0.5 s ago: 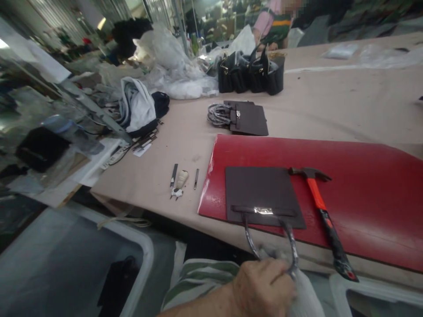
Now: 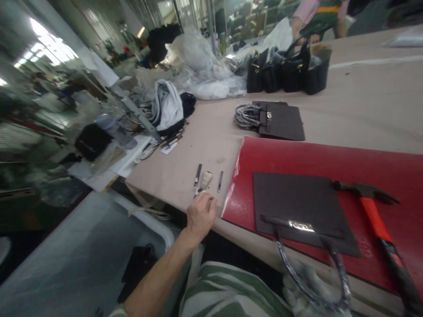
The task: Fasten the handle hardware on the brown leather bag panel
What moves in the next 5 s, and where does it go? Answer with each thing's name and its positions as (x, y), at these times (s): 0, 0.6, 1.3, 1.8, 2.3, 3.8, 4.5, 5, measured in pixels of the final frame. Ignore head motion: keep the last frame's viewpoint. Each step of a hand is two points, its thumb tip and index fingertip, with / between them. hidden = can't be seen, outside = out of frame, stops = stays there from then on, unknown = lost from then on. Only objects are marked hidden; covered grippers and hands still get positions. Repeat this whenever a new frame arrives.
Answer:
brown leather bag panel with handle: (301, 211) (293, 207) (296, 221) (304, 224) (310, 223) (298, 217) (293, 214) (300, 210)
two-prong punch with white wrapped grip: (205, 182) (204, 181) (231, 188) (252, 198) (244, 196) (241, 200) (244, 198) (250, 194)
left hand: (213, 199)/(215, 201) (209, 185)/(202, 184) (245, 192)/(237, 187) (271, 209)/(263, 207) (262, 203)/(255, 203) (258, 208)/(256, 207) (262, 209)/(259, 207) (264, 202)/(264, 199)
right hand: (305, 261)/(296, 267) (298, 259)/(290, 261) (297, 273)/(271, 256) (275, 237)/(259, 236) (270, 242)/(263, 237) (271, 239)/(267, 220) (273, 233)/(266, 235) (272, 216)/(266, 216)

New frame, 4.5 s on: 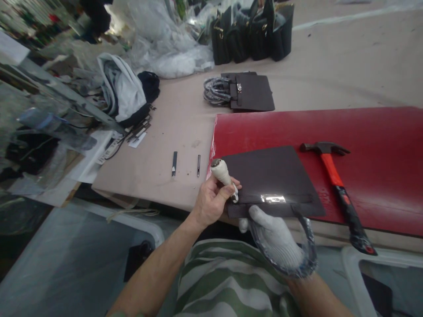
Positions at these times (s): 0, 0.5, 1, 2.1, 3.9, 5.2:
brown leather bag panel with handle: (269, 182) (275, 178) (273, 165) (268, 166) (268, 166) (268, 173)
claw hammer with red and black handle: (339, 188) (339, 188) (339, 188) (338, 195) (341, 182) (364, 195)
two-prong punch with white wrapped grip: (224, 177) (230, 170) (235, 164) (236, 173) (243, 174) (263, 158)
left hand: (237, 184)/(236, 182) (239, 177)/(240, 174) (241, 175)/(243, 170) (245, 181)/(245, 174) (244, 181)/(247, 175) (280, 164)/(276, 163)
right hand: (250, 205)/(245, 207) (249, 189)/(245, 190) (253, 194)/(247, 189) (337, 178)/(327, 182) (338, 187)/(348, 200) (293, 194)/(282, 183)

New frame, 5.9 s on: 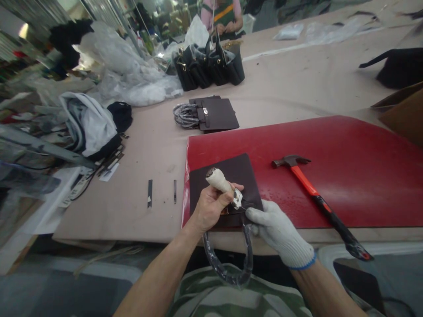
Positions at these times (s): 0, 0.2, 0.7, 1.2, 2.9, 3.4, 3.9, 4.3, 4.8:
brown leather bag panel with handle: (226, 189) (225, 188) (223, 193) (222, 196) (212, 189) stops
claw hammer with red and black handle: (316, 197) (316, 197) (316, 197) (316, 197) (313, 212) (314, 207) (315, 203) (307, 192) (307, 192)
two-prong punch with white wrapped grip: (223, 186) (224, 186) (223, 186) (224, 192) (237, 201) (238, 199) (241, 202) (236, 200) (154, 188)
left hand: (234, 192)/(235, 190) (234, 192)/(236, 189) (235, 194)/(236, 192) (239, 202)/(239, 198) (238, 212)/(238, 210) (237, 212)/(239, 209) (238, 212)/(241, 207) (238, 207)/(240, 200) (157, 192)/(156, 198)
right hand: (246, 212)/(247, 215) (243, 209)/(244, 211) (243, 225)/(247, 225) (246, 230)/(245, 232) (298, 199)/(296, 200) unknown

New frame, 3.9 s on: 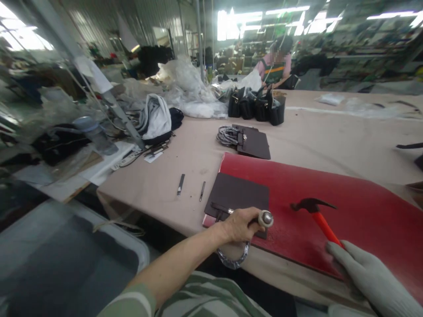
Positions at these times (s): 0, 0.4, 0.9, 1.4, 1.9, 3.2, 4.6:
two-prong punch with white wrapped grip: (264, 219) (259, 216) (187, 181) (190, 179) (190, 183) stops
left hand: (262, 225)/(266, 222) (263, 222)/(265, 217) (191, 185)/(188, 190) (194, 183)/(190, 184) (223, 212)/(219, 210) (221, 210)/(228, 212) (182, 185)/(179, 186)
right hand: (331, 238)/(342, 259) (264, 230)/(263, 211) (260, 229)/(261, 212) (257, 227)/(260, 212) (261, 221)/(256, 213) (265, 220)/(256, 213) (248, 218)/(250, 205)

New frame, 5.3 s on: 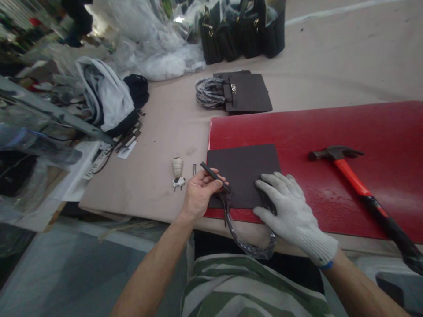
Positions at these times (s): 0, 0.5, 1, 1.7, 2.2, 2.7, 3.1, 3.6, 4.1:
brown leather bag panel with handle: (243, 176) (246, 173) (246, 181) (250, 199) (253, 199) (253, 201) (254, 202) (256, 200) (255, 197)
flat black chisel punch: (213, 173) (233, 181) (236, 189) (229, 208) (230, 212) (235, 225) (238, 226) (239, 226) (236, 217)
left hand: (224, 180)/(215, 171) (235, 192)/(233, 187) (236, 197)/(231, 192) (238, 203)/(227, 195) (242, 200)/(231, 191) (242, 210)/(231, 198) (240, 213)/(232, 201) (240, 213)/(235, 203) (241, 208)/(239, 202)
right hand: (259, 204)/(258, 184) (260, 204)/(258, 184) (268, 211)/(265, 191) (255, 246)/(242, 242) (242, 228)/(233, 225) unknown

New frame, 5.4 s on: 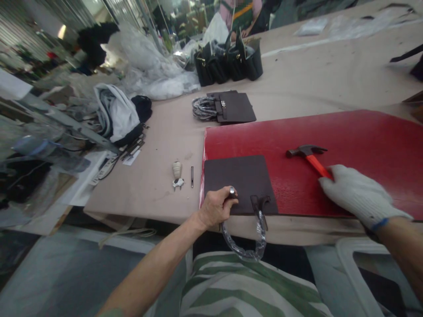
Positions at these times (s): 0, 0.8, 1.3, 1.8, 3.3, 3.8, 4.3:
claw hammer with red and black handle: (329, 179) (322, 184) (317, 187) (319, 194) stops
flat black chisel punch: (233, 195) (234, 191) (233, 192) (228, 190) stops
left hand: (234, 199)/(236, 195) (235, 199)/(236, 196) (234, 199)/(235, 196) (231, 195)/(233, 193) (231, 195)/(225, 192) (233, 196)/(226, 194) (232, 199)/(231, 195)

